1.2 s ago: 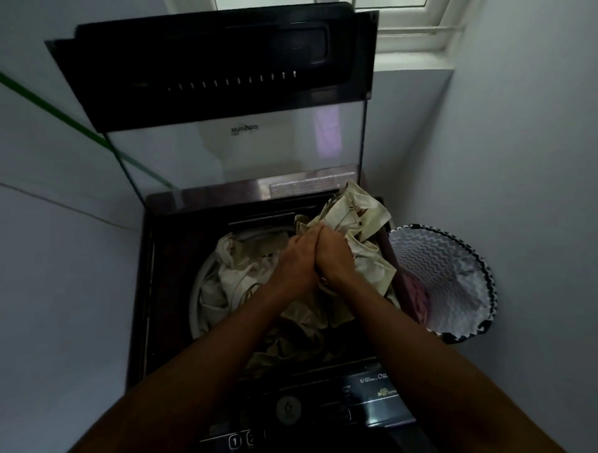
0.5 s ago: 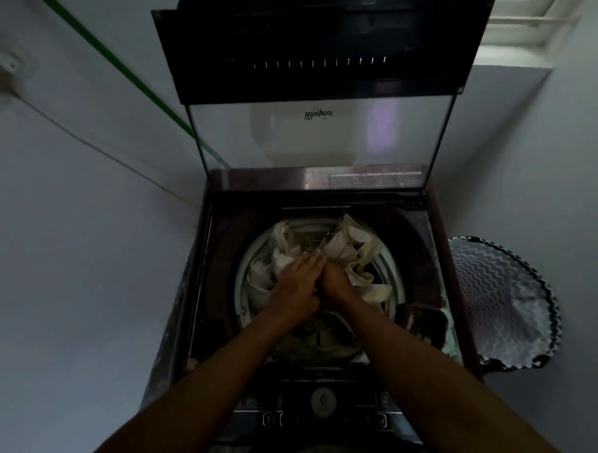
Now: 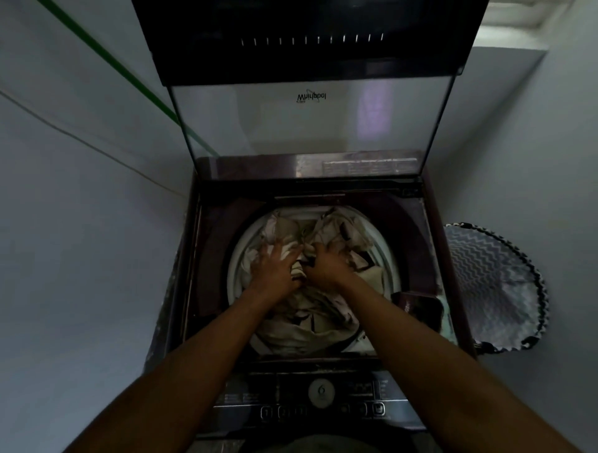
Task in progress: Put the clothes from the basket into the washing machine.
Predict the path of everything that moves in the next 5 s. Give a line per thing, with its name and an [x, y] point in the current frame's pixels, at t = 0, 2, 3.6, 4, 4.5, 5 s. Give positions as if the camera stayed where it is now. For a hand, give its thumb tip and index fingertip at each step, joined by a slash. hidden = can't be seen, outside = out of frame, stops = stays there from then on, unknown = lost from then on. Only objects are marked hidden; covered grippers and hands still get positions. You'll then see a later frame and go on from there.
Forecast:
beige cloth: [308, 280] [301, 281] [296, 250] stops
black garment: hidden hidden [428, 299] [428, 299] [413, 301] [437, 305]
left hand: [303, 279]/[298, 244] [291, 291]/[276, 262] [488, 264]/[487, 252] [453, 278]/[444, 269] [430, 276]/[425, 265] [456, 280]/[451, 270]
right hand: [296, 266]/[314, 247] [290, 283]/[294, 259] [493, 266]/[489, 274] [453, 290]/[456, 296] [414, 287]/[424, 295] [455, 278]/[447, 284]

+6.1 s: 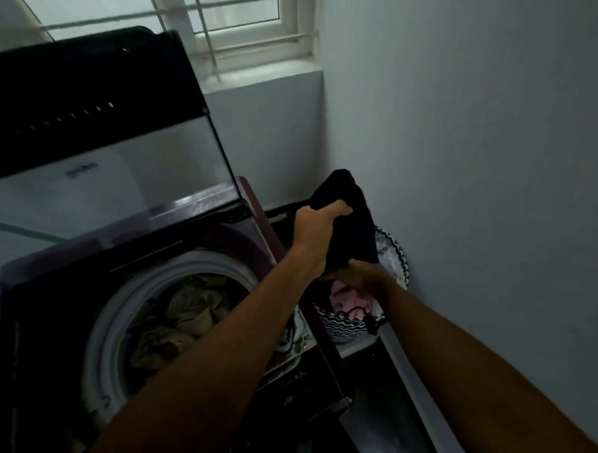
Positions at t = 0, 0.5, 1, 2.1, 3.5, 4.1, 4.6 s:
black garment: [344, 224] [262, 196] [180, 238] [238, 280] [179, 294] [218, 308] [241, 265]
left hand: [351, 212]/[347, 211] [252, 210]/[236, 187] [167, 246]/[143, 230] [296, 255]/[292, 233] [146, 323]/[128, 290] [201, 305]/[206, 279] [245, 269]/[239, 238]
right hand: [315, 279]/[324, 277] [282, 160]/[275, 171] [191, 224]/[183, 228] [296, 259]/[289, 266] [142, 293]/[130, 304] [218, 266]/[216, 260] [255, 237]/[267, 223]

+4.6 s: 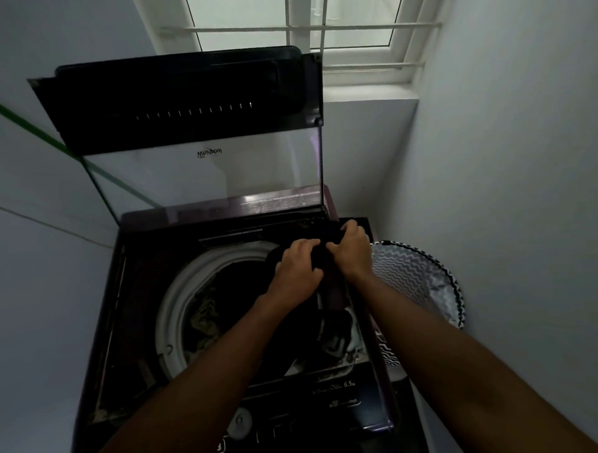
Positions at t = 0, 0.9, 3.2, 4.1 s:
black garment: [313, 266] [264, 297] [267, 288] [257, 285]
left hand: [317, 271]/[316, 241] [223, 304]/[225, 290] [270, 320]/[263, 284] [258, 302]/[254, 285]
right hand: [328, 243]/[342, 233] [247, 275]/[241, 271] [258, 315]/[274, 291] [257, 305]/[266, 284]

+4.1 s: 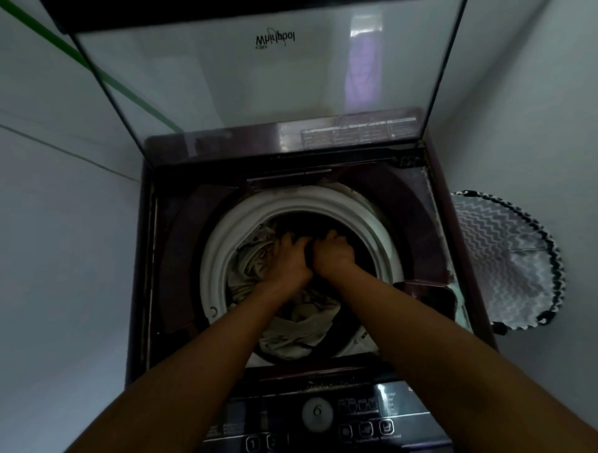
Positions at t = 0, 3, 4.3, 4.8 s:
black garment: [313, 238] hidden [327, 218] [327, 218]
pink curtain: hidden [470, 280] outside [305, 277]
left hand: [317, 260]/[309, 238] [480, 271]/[476, 236] [573, 102]/[446, 23] [288, 229]/[252, 168]
right hand: [313, 262]/[321, 237] [499, 249]/[491, 244] unknown

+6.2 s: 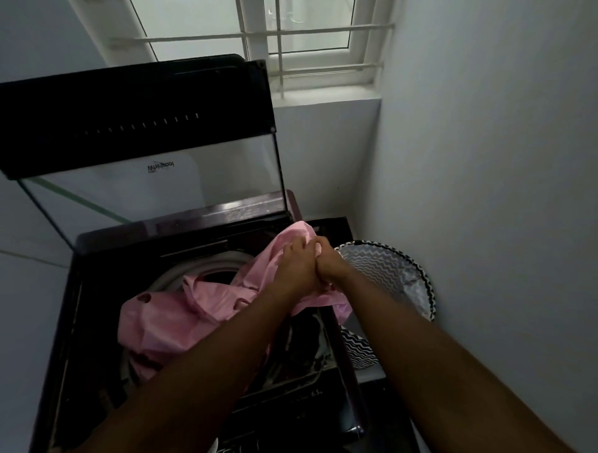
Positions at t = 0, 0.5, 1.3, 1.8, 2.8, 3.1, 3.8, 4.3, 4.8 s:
pink curtain: [234, 299] [239, 295] [210, 306] [205, 316] [171, 323] [171, 330] [189, 333] stops
left hand: [328, 286]/[315, 238] [320, 266]/[309, 249] [219, 289]/[199, 264] [193, 350]/[189, 329] [259, 295]/[260, 277] [207, 314]/[213, 302] [218, 325]/[194, 301] [209, 327]/[188, 310] [197, 331]/[179, 317]
right hand: [307, 251]/[311, 244] [307, 246]/[311, 250] [197, 277]/[206, 275] [185, 344]/[186, 330] [256, 250]/[256, 246] [215, 307]/[216, 276] [216, 337]/[225, 295] [211, 331]/[220, 293] [206, 334]/[215, 292]

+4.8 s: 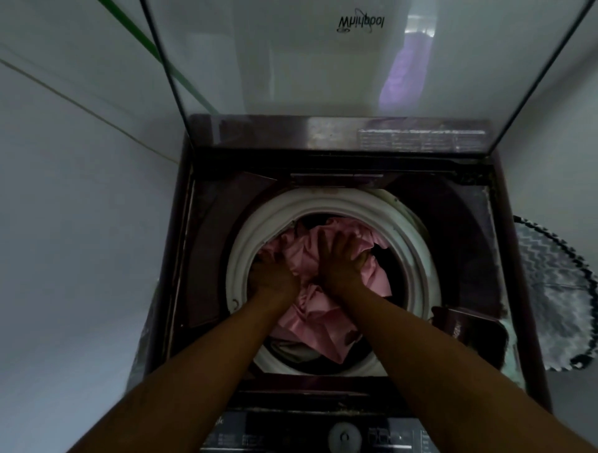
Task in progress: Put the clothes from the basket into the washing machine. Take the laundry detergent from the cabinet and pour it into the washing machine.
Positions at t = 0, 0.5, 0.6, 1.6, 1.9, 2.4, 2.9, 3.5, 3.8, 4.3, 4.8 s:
pink curtain: [318, 285] [326, 293] [329, 296] [335, 323] [335, 359] [335, 359] [335, 359] hidden hidden hidden hidden
left hand: [300, 272]/[277, 248] [311, 278]/[306, 240] [316, 295]/[310, 247] [327, 277]/[313, 258] [302, 250]/[298, 229] [256, 133]/[250, 129] unknown
right hand: [306, 276]/[324, 232] [331, 296]/[326, 238] [331, 305]/[326, 244] [318, 279]/[324, 254] [327, 233]/[329, 233] [300, 93]/[311, 124] unknown

